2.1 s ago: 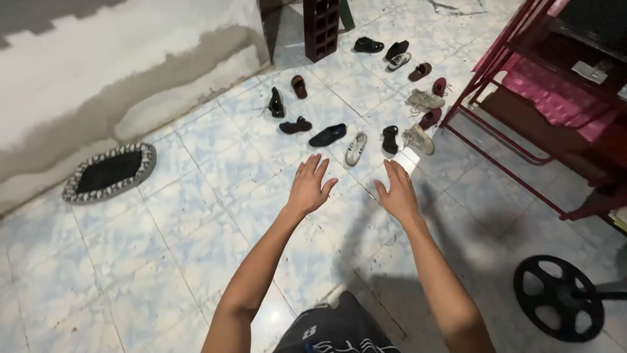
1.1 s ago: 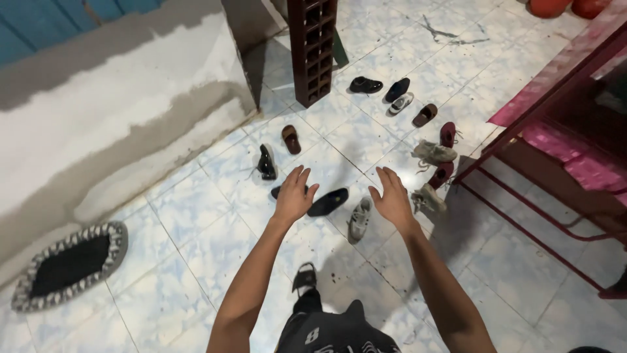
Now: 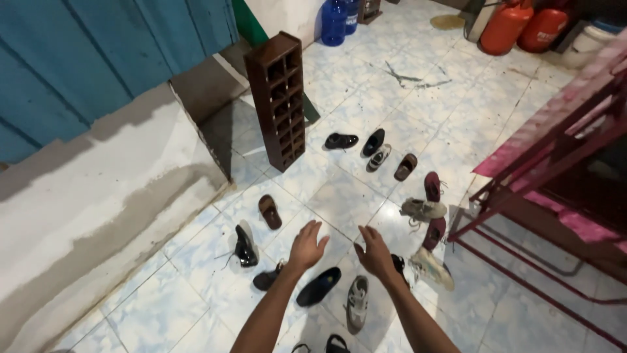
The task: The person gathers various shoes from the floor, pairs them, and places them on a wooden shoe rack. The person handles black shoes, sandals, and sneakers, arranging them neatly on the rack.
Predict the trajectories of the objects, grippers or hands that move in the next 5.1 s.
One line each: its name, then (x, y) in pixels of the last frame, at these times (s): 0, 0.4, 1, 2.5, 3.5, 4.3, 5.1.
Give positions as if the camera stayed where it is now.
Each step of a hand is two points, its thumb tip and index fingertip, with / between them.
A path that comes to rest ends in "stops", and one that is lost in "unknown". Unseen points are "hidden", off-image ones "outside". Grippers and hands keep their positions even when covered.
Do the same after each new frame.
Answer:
black leather loafer with blue insole: (319, 286) (319, 286) (319, 286) (315, 289) (344, 191) (352, 114) (331, 108)
left hand: (328, 238)/(320, 223) (331, 232)/(324, 218) (333, 247)/(329, 237) (321, 293)/(319, 293) (348, 190)/(346, 191) (356, 105)/(355, 101) (333, 114)/(327, 116)
right hand: (356, 246)/(359, 226) (343, 239)/(347, 224) (339, 251)/(342, 239) (343, 285)/(341, 281) (372, 191)/(369, 192) (373, 113)/(373, 116) (354, 108)/(354, 114)

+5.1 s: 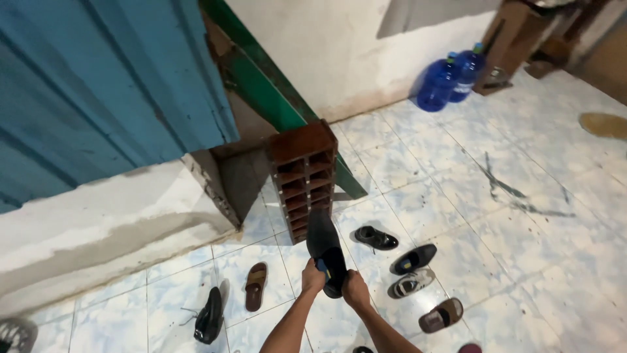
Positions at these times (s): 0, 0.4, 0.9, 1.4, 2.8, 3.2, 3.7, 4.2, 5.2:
black leather loafer with blue insole: (326, 253) (330, 243) (331, 255) (323, 265) (313, 293) (310, 288) (308, 279) (307, 274) (307, 274)
left hand: (321, 266)/(317, 260) (323, 261)/(324, 251) (326, 271)/(326, 259) (316, 276)/(319, 266) (309, 299)/(305, 288) (310, 291)/(303, 280) (319, 278)/(309, 277) (355, 251)/(344, 250) (439, 207)/(429, 208)
right hand: (346, 277)/(347, 281) (349, 258)/(347, 250) (352, 262)/(348, 261) (338, 271)/(336, 272) (320, 293)/(318, 286) (318, 290)/(315, 278) (324, 283)/(328, 272) (368, 267)/(370, 259) (467, 230)/(469, 228)

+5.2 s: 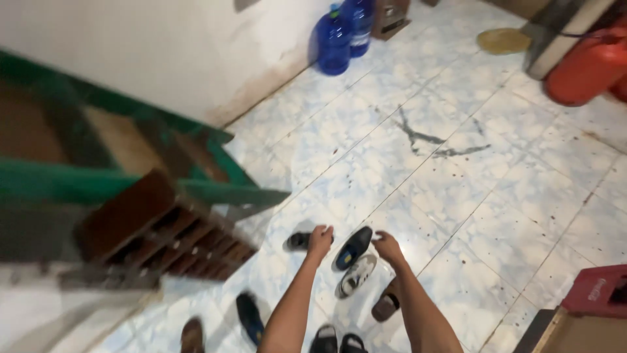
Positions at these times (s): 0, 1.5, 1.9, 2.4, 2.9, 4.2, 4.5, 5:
black leather loafer with blue insole: (353, 248) (353, 248) (353, 247) (349, 252) (351, 252) (343, 241) (333, 235) (280, 247)
left hand: (335, 225)/(328, 226) (350, 228)/(344, 227) (355, 237)/(349, 236) (346, 251)/(344, 249) (341, 255)/(341, 249) (335, 244)/(331, 237) (319, 245)/(320, 243) (259, 274)/(264, 271)
right hand: (373, 240)/(376, 233) (365, 248)/(372, 244) (362, 252)/(369, 247) (348, 258)/(353, 252) (349, 254)/(357, 249) (356, 242)/(355, 240) (345, 238)/(344, 236) (290, 248)/(286, 246)

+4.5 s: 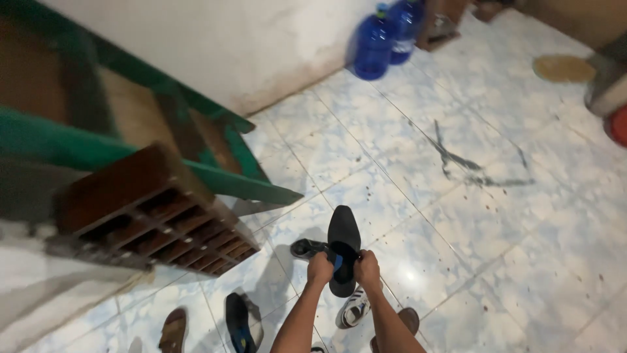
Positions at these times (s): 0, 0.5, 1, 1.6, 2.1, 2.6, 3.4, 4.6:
black leather loafer with blue insole: (344, 250) (269, 260) (234, 289) (240, 294) (255, 303) (259, 305) (248, 309) (257, 310)
left hand: (328, 261)/(329, 258) (254, 284)/(260, 280) (225, 317)/(231, 311) (234, 318)/(239, 314) (253, 321)/(257, 320) (257, 323)/(260, 321) (243, 315)/(238, 316) outside/(240, 343)
right hand: (359, 259)/(358, 255) (294, 259)/(290, 255) (257, 295)/(256, 285) (260, 304)/(254, 292) (266, 312)/(265, 301) (268, 313)/(267, 304) (256, 318)/(259, 301) (267, 346)/(264, 329)

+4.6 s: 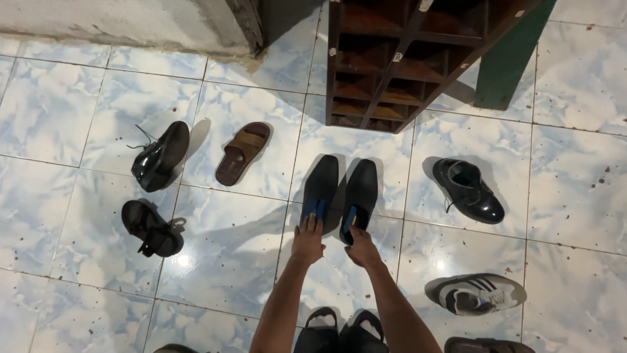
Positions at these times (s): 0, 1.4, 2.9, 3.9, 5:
black leather loafer with blue insole: (319, 193) (327, 204) (343, 157) (346, 140) (344, 144)
black leather loafer with blue insole: (360, 199) (365, 214) (387, 165) (390, 144) (386, 148)
left hand: (325, 246)/(321, 219) (331, 229)/(335, 224) (345, 194)/(350, 186) (350, 176)/(353, 165) (348, 172)/(354, 169)
right hand: (345, 247)/(350, 226) (368, 240)/(365, 227) (384, 197)/(383, 191) (388, 173)/(385, 170) (385, 179)/(378, 171)

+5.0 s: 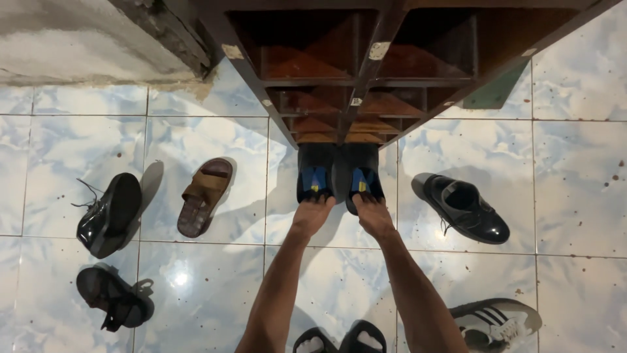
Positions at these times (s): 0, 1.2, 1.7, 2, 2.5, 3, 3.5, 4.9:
black leather loafer with blue insole: (315, 172) (317, 169) (316, 165) (317, 176) (317, 187) (314, 205) stops
black leather loafer with blue insole: (362, 174) (361, 171) (358, 177) (358, 182) (358, 189) (361, 207) (359, 209) (360, 199)
left hand: (323, 207)/(329, 203) (325, 207)/(330, 199) (323, 208)/(328, 191) (322, 222)/(327, 213) (324, 235)/(329, 229) (319, 251)/(324, 247) (326, 237)/(319, 225) (352, 240)/(348, 232)
right hand: (365, 211)/(357, 202) (357, 211)/(348, 200) (359, 218)/(349, 207) (359, 228)/(350, 214) (358, 237)/(347, 225) (361, 257)/(353, 247) (362, 241)/(360, 232) (370, 239)/(372, 232)

